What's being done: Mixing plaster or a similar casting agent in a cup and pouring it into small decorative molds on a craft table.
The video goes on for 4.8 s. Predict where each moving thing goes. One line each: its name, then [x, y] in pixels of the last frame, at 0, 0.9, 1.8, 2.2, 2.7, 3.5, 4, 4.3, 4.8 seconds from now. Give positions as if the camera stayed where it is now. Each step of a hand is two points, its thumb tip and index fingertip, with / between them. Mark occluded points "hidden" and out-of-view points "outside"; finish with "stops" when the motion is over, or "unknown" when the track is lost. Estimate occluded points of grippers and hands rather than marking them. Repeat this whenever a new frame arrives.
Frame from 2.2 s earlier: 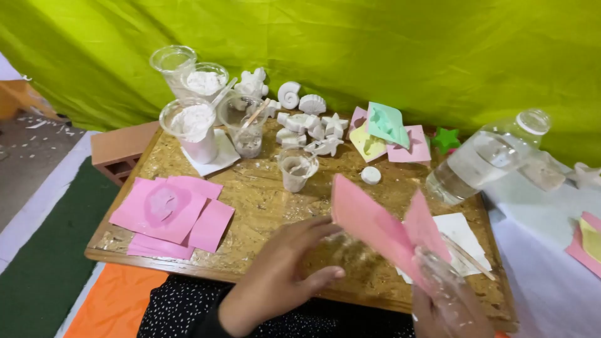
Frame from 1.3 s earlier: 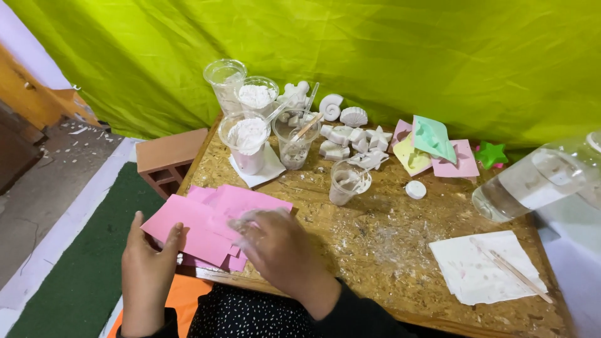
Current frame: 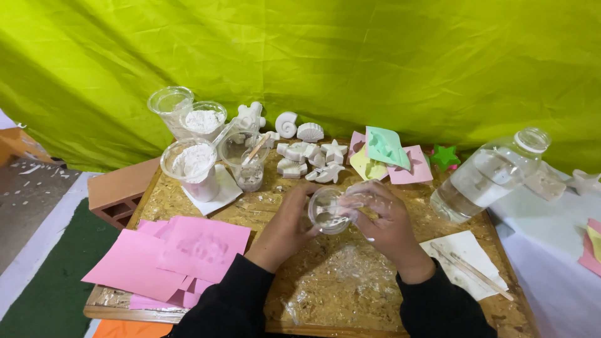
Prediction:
small clear mixing cup: [329, 211] [318, 230] [318, 229] [314, 224] [327, 218] [327, 222] [328, 220] [333, 224] [341, 243]
clear plastic cup of plaster powder: [193, 169] [193, 169] [193, 169] [193, 169] [193, 169] [193, 169] [190, 166] [184, 169] [275, 184]
clear plastic spoon: [338, 208] [328, 234] [336, 238] [325, 230] [337, 220] [353, 226] stops
left hand: [320, 228]/[319, 190] [324, 217]/[317, 203] [322, 213]/[312, 204] [322, 214]/[312, 204] [335, 250]/[336, 200] [224, 171]/[150, 181] [218, 174]/[164, 168] [215, 169]/[157, 171] [299, 199]/[247, 167]
right hand: [342, 212]/[340, 207] [325, 259]/[332, 244] [353, 259]/[357, 243] [331, 254]/[336, 250] [350, 220]/[344, 222] [359, 197]/[367, 180] [327, 244]/[346, 179] [324, 253]/[332, 187] [369, 270]/[341, 188]

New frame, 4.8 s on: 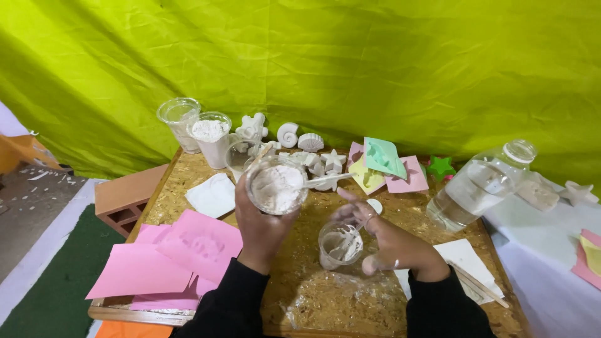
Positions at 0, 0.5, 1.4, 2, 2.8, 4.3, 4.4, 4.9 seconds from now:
clear plastic cup of plaster powder: [277, 188] [315, 183] [323, 190] [323, 191] [317, 190] [324, 194] stops
clear plastic spoon: [324, 179] [350, 191] [339, 200] [349, 190] [362, 224] [339, 201] [340, 201] [350, 189]
left hand: [299, 203]/[250, 171] [324, 207]/[295, 161] [327, 214]/[311, 164] [329, 216]/[312, 166] [326, 213]/[305, 167] [325, 219]/[316, 167] [328, 217]/[315, 166] [328, 217]/[310, 166]
right hand: [364, 269]/[339, 193] [369, 201]/[360, 180] [358, 199]/[347, 202] [397, 180]/[384, 180] [397, 199]/[386, 209] [364, 200]/[349, 204] [369, 196]/[352, 201] [406, 183]/[388, 186]

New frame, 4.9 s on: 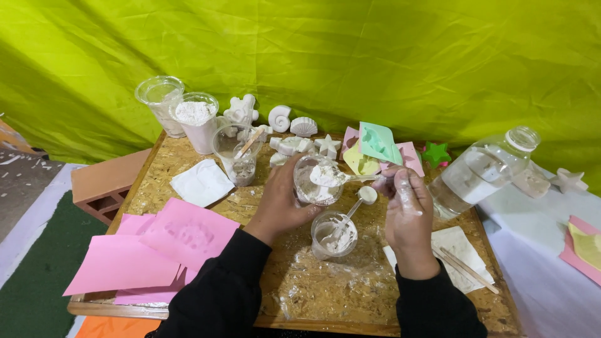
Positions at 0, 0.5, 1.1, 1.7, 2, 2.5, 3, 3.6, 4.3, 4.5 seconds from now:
clear plastic cup of plaster powder: [317, 181] [312, 176] [312, 177] [317, 182] [319, 182] [316, 182] [316, 181] [306, 172] [300, 170] [304, 172]
clear plastic spoon: [347, 178] [371, 201] [349, 230] [341, 179] [331, 187] [326, 194] [337, 182] [368, 191] [349, 234] [360, 221]
left hand: [323, 207]/[305, 153] [317, 201]/[299, 153] [324, 202]/[297, 150] [322, 208]/[307, 152] [325, 209]/[313, 153] [319, 208]/[310, 152] [320, 206]/[308, 152] [317, 198]/[296, 149] [314, 193]/[286, 144] [317, 198]/[291, 147]
right hand: [406, 172]/[387, 174] [432, 178]/[417, 188] [384, 242]/[369, 242] [379, 206]/[358, 198] [357, 205]/[343, 204] [356, 196]/[339, 198] [384, 177]/[366, 180] [432, 176]/[416, 181] [384, 248]/[368, 245] [422, 238]/[400, 234]

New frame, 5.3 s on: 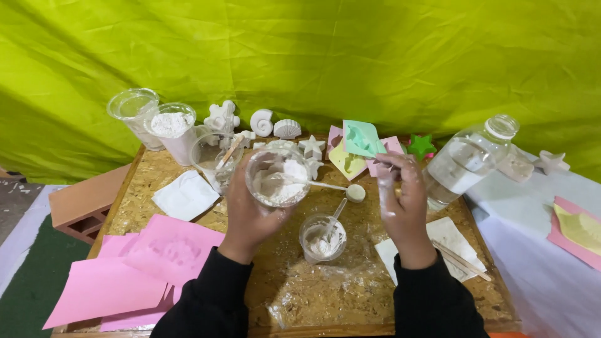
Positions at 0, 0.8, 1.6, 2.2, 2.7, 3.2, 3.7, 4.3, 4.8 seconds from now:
small clear mixing cup: [322, 239] [322, 239] [322, 239] [322, 239] [322, 239] [322, 239] [322, 239] [323, 240] [315, 210]
clear plastic cup of plaster powder: [278, 176] [133, 165] [147, 162] [147, 162] [150, 163] [151, 167] stops
yellow silicone mold: [347, 161] [359, 147] [357, 158] [361, 163] [362, 164] stops
left hand: [298, 196]/[265, 149] [169, 153]/[84, 162] [176, 156]/[114, 159] [181, 159]/[113, 161] [172, 163]/[100, 170] [170, 189]/[114, 176] [312, 252]/[307, 178] [321, 276]/[338, 219] [331, 235]/[321, 187]
right hand: [383, 168]/[377, 155] [353, 175]/[363, 164] [360, 179]/[367, 149] [399, 181]/[390, 143] [385, 185]/[374, 159] [380, 176]/[376, 162] [512, 146]/[567, 150] [443, 160]/[511, 141] [438, 167]/[506, 142]

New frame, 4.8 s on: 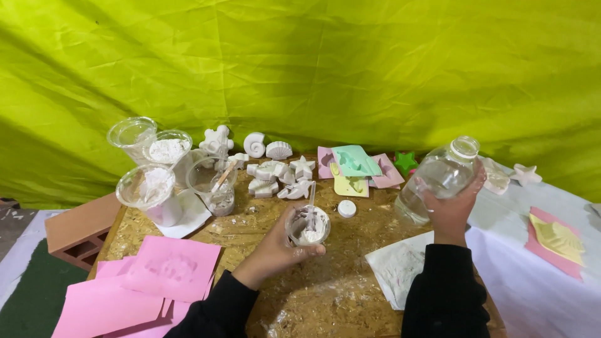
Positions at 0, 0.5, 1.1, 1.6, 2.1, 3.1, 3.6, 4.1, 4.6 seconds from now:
small clear mixing cup: [308, 227] [307, 224] [312, 229] [312, 226] [312, 224] [311, 223] [311, 223] [313, 225] [320, 231]
clear plastic water bottle: [438, 181] [414, 184] [366, 198] [364, 195] [372, 191] [372, 190] [371, 190] [375, 193] [437, 177]
right hand: [420, 184]/[478, 159] [391, 205]/[442, 161] [352, 226]/[380, 175] [348, 214]/[365, 189] [359, 203]/[365, 192] [358, 200]/[357, 198] [359, 200]/[355, 201] [357, 205]/[382, 180] [417, 170]/[482, 156]

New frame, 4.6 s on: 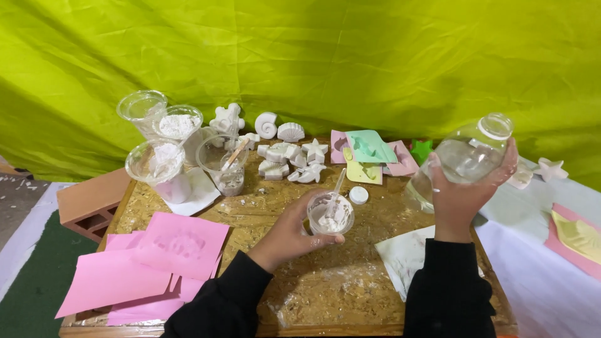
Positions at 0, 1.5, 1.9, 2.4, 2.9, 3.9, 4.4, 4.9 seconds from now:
small clear mixing cup: [330, 215] [329, 215] [322, 206] [327, 213] [325, 210] [324, 209] [321, 204] [320, 203]
clear plastic spoon: [336, 192] [335, 211] [330, 209] [338, 208] [340, 203] [326, 213] [321, 207] [328, 207]
left hand: [340, 241]/[334, 192] [330, 243]/[333, 197] [325, 233]/[323, 184] [329, 238]/[333, 193] [328, 237]/[332, 192] [330, 238]/[333, 193] [334, 226]/[327, 182] [333, 227]/[324, 183]
right hand: [436, 156]/[511, 143] [339, 206]/[338, 206] [338, 210]/[343, 209] [335, 206]/[344, 211] [337, 201]/[345, 205] [327, 212]/[336, 216] [344, 207]/[338, 202] [333, 205]/[340, 206]

